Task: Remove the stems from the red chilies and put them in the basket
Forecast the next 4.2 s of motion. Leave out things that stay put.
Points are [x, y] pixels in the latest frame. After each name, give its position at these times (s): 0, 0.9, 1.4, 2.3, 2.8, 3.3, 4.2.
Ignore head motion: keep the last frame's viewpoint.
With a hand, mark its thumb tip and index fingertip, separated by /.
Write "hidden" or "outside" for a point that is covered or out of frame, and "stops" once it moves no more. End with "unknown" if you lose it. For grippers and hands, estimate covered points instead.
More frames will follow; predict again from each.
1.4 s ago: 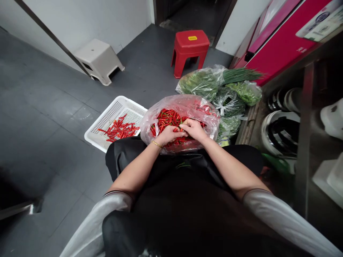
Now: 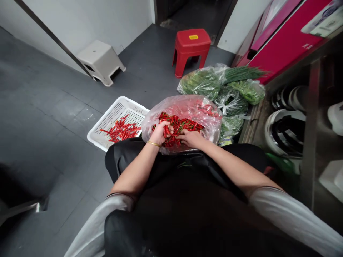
handful of red chilies: [167, 131] [167, 130] [171, 125] [173, 128] [174, 128] [174, 125] [169, 123]
left hand: [171, 121]/[169, 125] [175, 123]/[172, 125] [178, 129]/[176, 130] [182, 130]/[178, 130] [184, 132]/[179, 133] [184, 131]/[180, 129] [177, 128]/[174, 129]
right hand: [180, 139]/[177, 137] [190, 139]/[189, 135] [186, 133]/[188, 132] [188, 134]/[188, 135] [185, 134]/[186, 133] [183, 124]/[183, 128] [184, 127]/[184, 126]

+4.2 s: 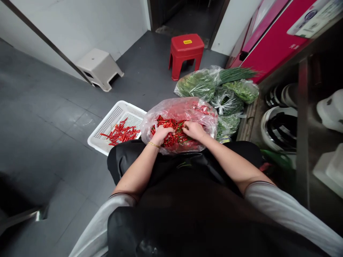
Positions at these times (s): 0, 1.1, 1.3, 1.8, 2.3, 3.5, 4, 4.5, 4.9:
left hand: [175, 130]/[173, 131] [169, 128]/[167, 127] [174, 134]/[172, 131] [169, 129]/[168, 126] [170, 128]/[169, 125] [173, 127]/[169, 124] [179, 133]/[175, 131] [174, 130]/[171, 126] [179, 130]/[174, 128]
right hand: [182, 129]/[182, 129] [176, 137]/[177, 134] [177, 133]/[178, 132] [166, 143]/[167, 140] [177, 135]/[179, 134] [174, 134]/[173, 135] [178, 127]/[177, 128] [173, 130]/[174, 132] [184, 141]/[183, 138]

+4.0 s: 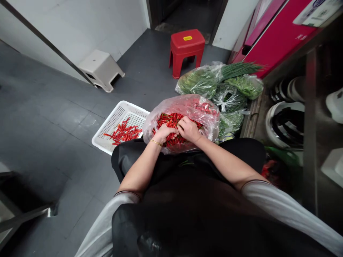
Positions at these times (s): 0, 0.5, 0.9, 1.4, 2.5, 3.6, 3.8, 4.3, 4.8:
left hand: [181, 131]/[177, 130] [176, 129]/[173, 124] [181, 129]/[176, 127] [179, 125]/[177, 125] [183, 127]/[177, 123] [176, 135]/[174, 134] [185, 133]/[185, 135] [175, 126]/[176, 126] [191, 132]/[187, 137]
right hand: [180, 125]/[179, 126] [175, 129]/[176, 131] [187, 139]/[185, 137] [178, 128]/[179, 132] [182, 123]/[184, 124] [180, 126]/[183, 128] [181, 129]/[184, 130] [196, 129]/[195, 127] [185, 123]/[184, 126]

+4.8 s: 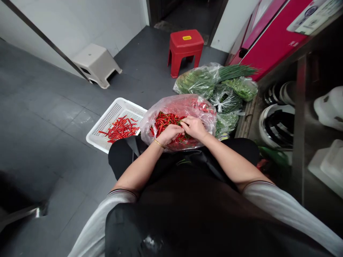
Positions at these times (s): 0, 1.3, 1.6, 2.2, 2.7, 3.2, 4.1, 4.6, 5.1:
handful of red chilies: hidden [168, 122] [175, 125] [175, 125] [176, 125] [175, 124] [178, 127] [177, 125] [168, 121]
left hand: [188, 131]/[184, 135] [179, 124]/[175, 125] [187, 131]/[178, 133] [185, 131]/[181, 128] [185, 131]/[178, 133] [184, 129]/[180, 128] [187, 132]/[180, 134] [186, 131]/[181, 132] [177, 121]/[171, 122]
right hand: [182, 122]/[181, 125] [185, 125]/[186, 127] [181, 124]/[182, 125] [186, 127]/[187, 129] [184, 122]/[184, 123] [183, 123]/[185, 126] [180, 128]/[186, 133] [181, 123]/[182, 126] [189, 128]/[190, 123]

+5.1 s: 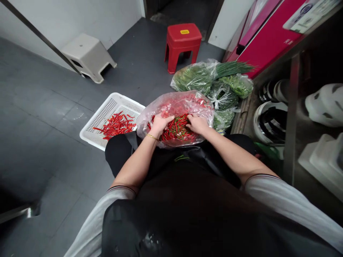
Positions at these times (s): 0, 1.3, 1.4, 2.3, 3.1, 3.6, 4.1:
handful of red chilies: [166, 116] [174, 121] [175, 120] [165, 117] [166, 119] [169, 120] [165, 118]
left hand: [175, 116]/[169, 117] [184, 126]/[178, 127] [184, 126]/[179, 128] [175, 121]/[172, 121] [172, 125]/[168, 121] [177, 126]/[174, 121] [172, 121]/[168, 119]
right hand: [187, 124]/[187, 118] [179, 120]/[183, 123] [180, 121]/[184, 124] [179, 128]/[176, 126] [173, 125]/[175, 127] [174, 120]/[176, 123] [173, 131]/[173, 131]

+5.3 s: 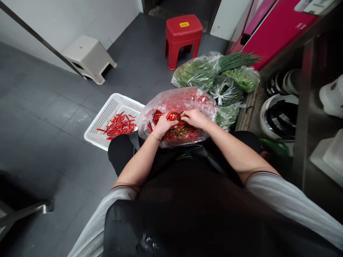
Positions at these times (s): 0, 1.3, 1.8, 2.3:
handful of red chilies: [172, 117] [171, 118] [162, 113] [170, 116]
left hand: [181, 122]/[176, 119] [179, 124]/[174, 120] [173, 116]/[169, 114] [180, 126]/[178, 119]
right hand: [182, 119]/[180, 119] [183, 125]/[183, 125] [180, 124]/[184, 124] [183, 118]/[187, 122]

